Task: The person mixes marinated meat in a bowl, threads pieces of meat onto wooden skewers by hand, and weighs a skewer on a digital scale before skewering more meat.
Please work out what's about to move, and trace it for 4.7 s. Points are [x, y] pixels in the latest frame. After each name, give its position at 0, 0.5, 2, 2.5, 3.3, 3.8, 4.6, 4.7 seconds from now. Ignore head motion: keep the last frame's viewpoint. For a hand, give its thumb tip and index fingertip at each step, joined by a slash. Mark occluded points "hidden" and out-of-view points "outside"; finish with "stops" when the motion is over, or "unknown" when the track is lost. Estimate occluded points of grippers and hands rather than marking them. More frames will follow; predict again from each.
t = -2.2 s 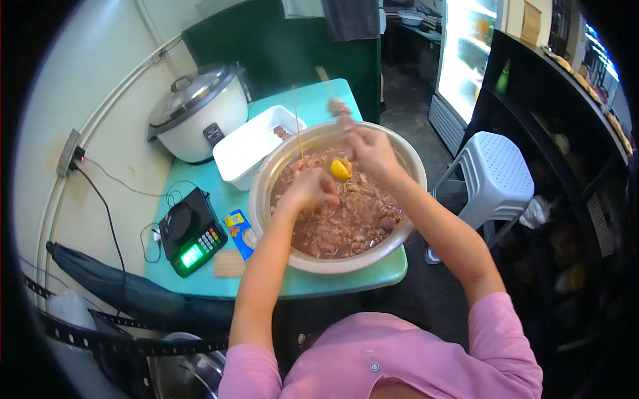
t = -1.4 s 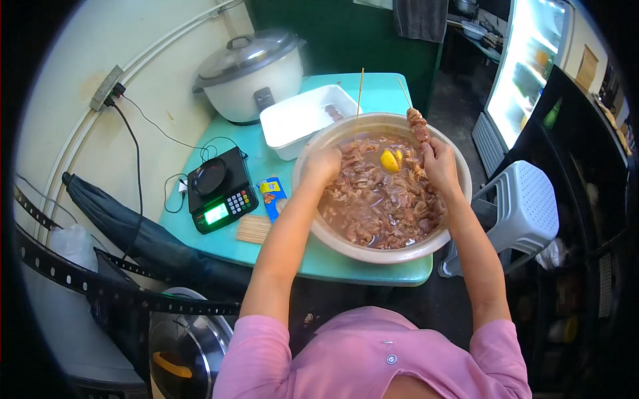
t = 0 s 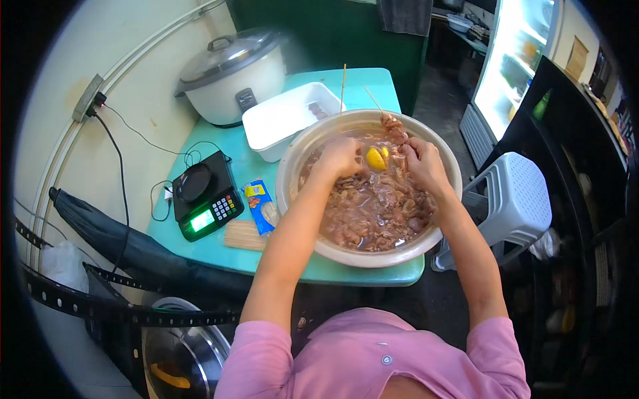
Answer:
wooden skewer with marinated meat: [394, 128] [393, 130] [386, 164] [386, 171] [384, 182] [384, 182] [381, 178] [383, 176]
left hand: [361, 160]/[361, 152] [345, 129]/[353, 131] [320, 125]/[320, 121] [359, 135]/[364, 128] [354, 160]/[358, 160] [336, 152]/[333, 147] [336, 137]/[338, 133] [333, 138]/[334, 134]
right hand: [406, 143]/[404, 145] [407, 146]/[405, 148] [398, 170]/[399, 174] [366, 152]/[373, 135] [387, 165]/[386, 158] [391, 159]/[392, 155] [406, 188]/[406, 180] [404, 185]/[407, 179]

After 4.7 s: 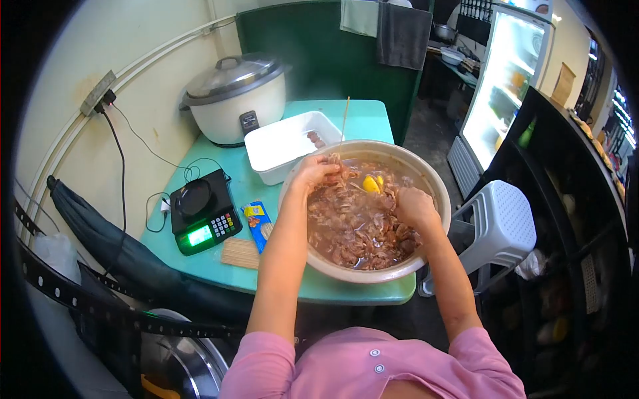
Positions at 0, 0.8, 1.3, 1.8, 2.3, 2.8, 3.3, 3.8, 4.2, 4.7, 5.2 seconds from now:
wooden skewer with marinated meat: [381, 200] [390, 183] [383, 183] [374, 181] [369, 188] stops
piece of marinated meat: [333, 168] [346, 177] [341, 177] [332, 164] [326, 163] [325, 162] [326, 160] [331, 160] [330, 160] [335, 159] [336, 159]
left hand: [339, 163]/[340, 160] [337, 178]/[337, 175] [341, 183]/[340, 178] [326, 148]/[334, 150] [323, 147]/[326, 146] [324, 147]/[326, 148] [329, 148]/[328, 149] [328, 141]/[331, 142] [326, 140]/[329, 142] [334, 140]/[338, 143] [339, 143]/[337, 142]
right hand: [402, 209]/[404, 204] [401, 196]/[400, 194] [399, 196]/[398, 195] [392, 196]/[390, 194] [389, 202]/[387, 199] stops

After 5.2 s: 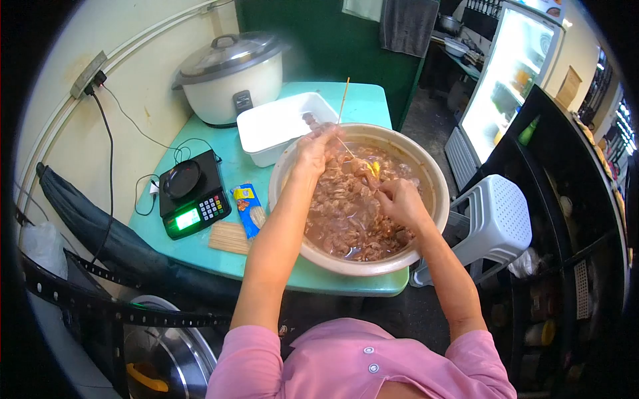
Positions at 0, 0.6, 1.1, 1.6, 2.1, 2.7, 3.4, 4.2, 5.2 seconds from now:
wooden skewer with marinated meat: [365, 175] [365, 174] [365, 174] [365, 173] [366, 172] [364, 174] [364, 172] [367, 161] [196, 140]
left hand: [335, 126]/[333, 125] [321, 119]/[323, 120] [319, 121]/[322, 120] [324, 123]/[319, 117] [335, 127]/[333, 124] [320, 119]/[324, 119] [331, 126]/[334, 126] [355, 133]/[354, 131] [380, 166]/[376, 138]
right hand: [381, 191]/[380, 192] [382, 192]/[381, 191] [383, 191]/[381, 190] [382, 192]/[380, 187] [381, 192]/[381, 188] [381, 190]/[380, 188] [382, 190]/[382, 187] [385, 180]/[384, 180] [232, 130]/[233, 127]

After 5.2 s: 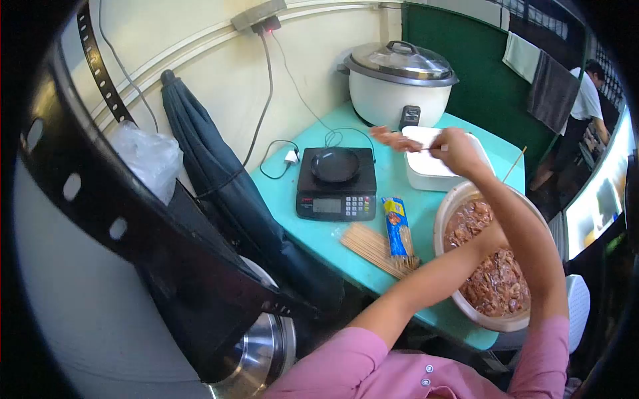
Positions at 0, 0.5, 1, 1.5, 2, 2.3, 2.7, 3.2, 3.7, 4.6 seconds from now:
wooden skewer with marinated meat: [396, 141] [335, 160] [335, 161] [335, 161] [335, 161] [335, 161] [335, 161] [332, 160] [342, 152] [552, 194]
left hand: [525, 237]/[532, 212] [516, 237]/[523, 211] [513, 232]/[520, 214] [509, 238]/[514, 224] [504, 248]/[507, 237] [509, 247]/[509, 239] [504, 246]/[506, 236] [502, 245]/[505, 238] [509, 246]/[513, 235] [487, 196]/[482, 191]
right hand: [433, 149]/[433, 146] [362, 160]/[360, 159] [378, 160]/[377, 158] [397, 163]/[395, 163] [392, 163]/[393, 164] [391, 163]/[392, 163] [377, 165]/[375, 164] [362, 164]/[361, 163] [347, 151]/[366, 159] [539, 227]/[532, 227]

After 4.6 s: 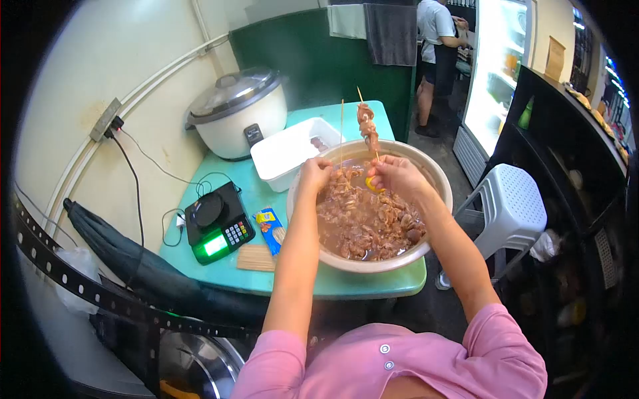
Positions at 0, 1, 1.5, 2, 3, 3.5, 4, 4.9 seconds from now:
wooden skewer with marinated meat: [367, 125] [339, 155] [342, 155] [351, 149] [376, 132] [369, 139] [368, 142] [365, 147]
left hand: [332, 163]/[327, 162] [332, 142]/[334, 138] [338, 141]/[339, 137] [360, 155]/[360, 148] [357, 167]/[360, 163] [347, 151]/[351, 152] [341, 146]/[341, 139] [332, 135]/[329, 132]
right hand: [377, 159]/[371, 163] [465, 153]/[469, 149] [361, 181]/[361, 186] [367, 176]/[364, 182] [392, 162]/[388, 167] [385, 165]/[384, 170] stops

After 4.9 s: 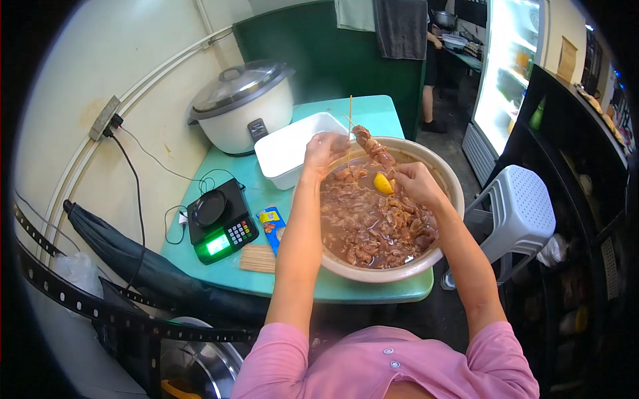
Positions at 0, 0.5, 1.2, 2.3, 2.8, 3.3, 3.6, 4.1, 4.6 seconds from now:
left hand: [339, 133]/[336, 130] [334, 132]/[337, 131] [333, 176]/[334, 170] [346, 175]/[346, 168] [365, 182]/[359, 174] [351, 164]/[355, 165] [352, 173]/[350, 173] [358, 196]/[355, 187] [350, 172]/[355, 169]

